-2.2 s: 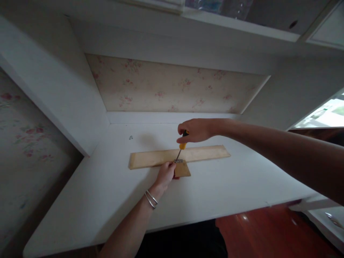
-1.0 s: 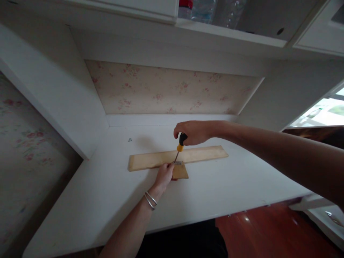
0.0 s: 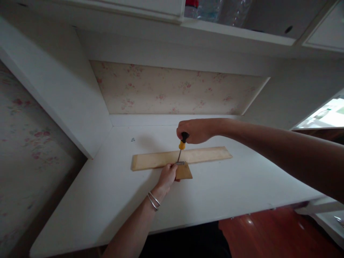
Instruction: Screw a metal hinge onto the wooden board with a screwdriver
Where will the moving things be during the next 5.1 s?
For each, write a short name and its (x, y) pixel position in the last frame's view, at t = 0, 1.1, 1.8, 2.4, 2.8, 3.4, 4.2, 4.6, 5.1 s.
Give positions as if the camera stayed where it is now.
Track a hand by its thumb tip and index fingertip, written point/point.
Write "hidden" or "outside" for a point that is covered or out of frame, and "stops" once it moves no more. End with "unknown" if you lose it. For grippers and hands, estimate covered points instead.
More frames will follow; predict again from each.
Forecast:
right hand: (184, 141)/(180, 139) (180, 137)/(182, 136) (179, 137)/(182, 136) (181, 140)/(178, 137) (179, 136)/(183, 136) (181, 141)/(178, 140) (183, 140)/(178, 138) (182, 138)/(177, 135) (182, 134)/(183, 135)

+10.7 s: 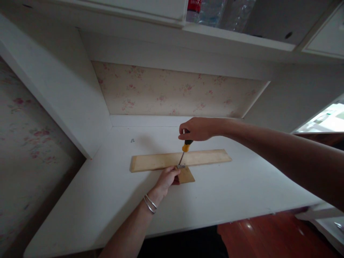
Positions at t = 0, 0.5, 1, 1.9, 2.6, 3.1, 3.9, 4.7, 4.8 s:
right hand: (182, 139)/(182, 137) (186, 141)/(181, 137) (183, 138)/(186, 137) (186, 142)/(184, 138) (177, 135)/(182, 135) (186, 141)/(181, 137) stops

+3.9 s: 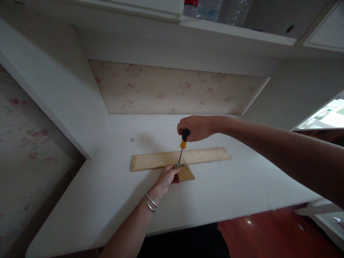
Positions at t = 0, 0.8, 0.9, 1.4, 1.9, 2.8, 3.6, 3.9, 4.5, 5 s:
yellow and black screwdriver: (183, 144) (185, 144) (185, 145) (184, 146) (187, 143) (210, 153) (218, 169) (215, 170) stops
left hand: (180, 170)/(182, 170) (181, 170)/(182, 170) (181, 170)/(182, 170) (181, 169)/(182, 170) (181, 169)/(183, 171) (181, 171)/(180, 164) (185, 167)/(182, 169) (184, 164)/(179, 168) (179, 167)/(182, 166) (181, 164)/(179, 167)
right hand: (185, 140)/(181, 135) (187, 140)/(182, 135) (185, 139)/(184, 136) (188, 139)/(182, 138) (200, 134)/(193, 139) (223, 155)/(223, 150) (231, 165)/(230, 165) (228, 167)/(227, 166) stops

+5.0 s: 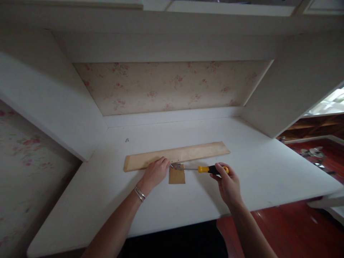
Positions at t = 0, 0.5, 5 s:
small metal screw: (171, 166) (145, 148) hidden
left hand: (169, 164)/(169, 166) (143, 148)/(144, 149) (145, 202)/(150, 196)
right hand: (218, 166)/(217, 165) (218, 165)/(218, 164) (220, 157)/(222, 156)

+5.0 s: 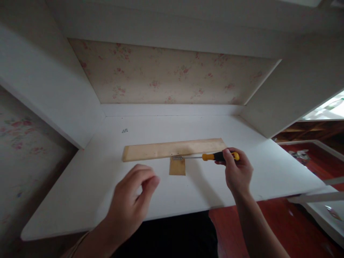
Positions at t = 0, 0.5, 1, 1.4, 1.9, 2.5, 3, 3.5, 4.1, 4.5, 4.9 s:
yellow and black screwdriver: (210, 157) (207, 156) (215, 159) (221, 162) (208, 160) (201, 158) (194, 162) (191, 167) (191, 159) (189, 157) (189, 158)
small wooden block with metal hinge: (177, 166) (179, 165) (181, 165) (182, 167) (173, 161) (170, 162) (169, 161) stops
left hand: (151, 191)/(155, 185) (180, 176)/(173, 159) (182, 171)/(174, 157) (181, 166)/(178, 161) (173, 159)/(169, 155) (170, 160)/(168, 155) (169, 160)/(166, 153) stops
right hand: (226, 152)/(227, 150) (218, 151)/(220, 149) (231, 156)/(233, 155) (240, 159)/(240, 158) (222, 158)/(224, 156) (212, 158)/(216, 155) (203, 164)/(206, 160) (196, 175)/(196, 168) (197, 163)/(204, 157) (193, 157)/(199, 153) (197, 163)/(197, 155)

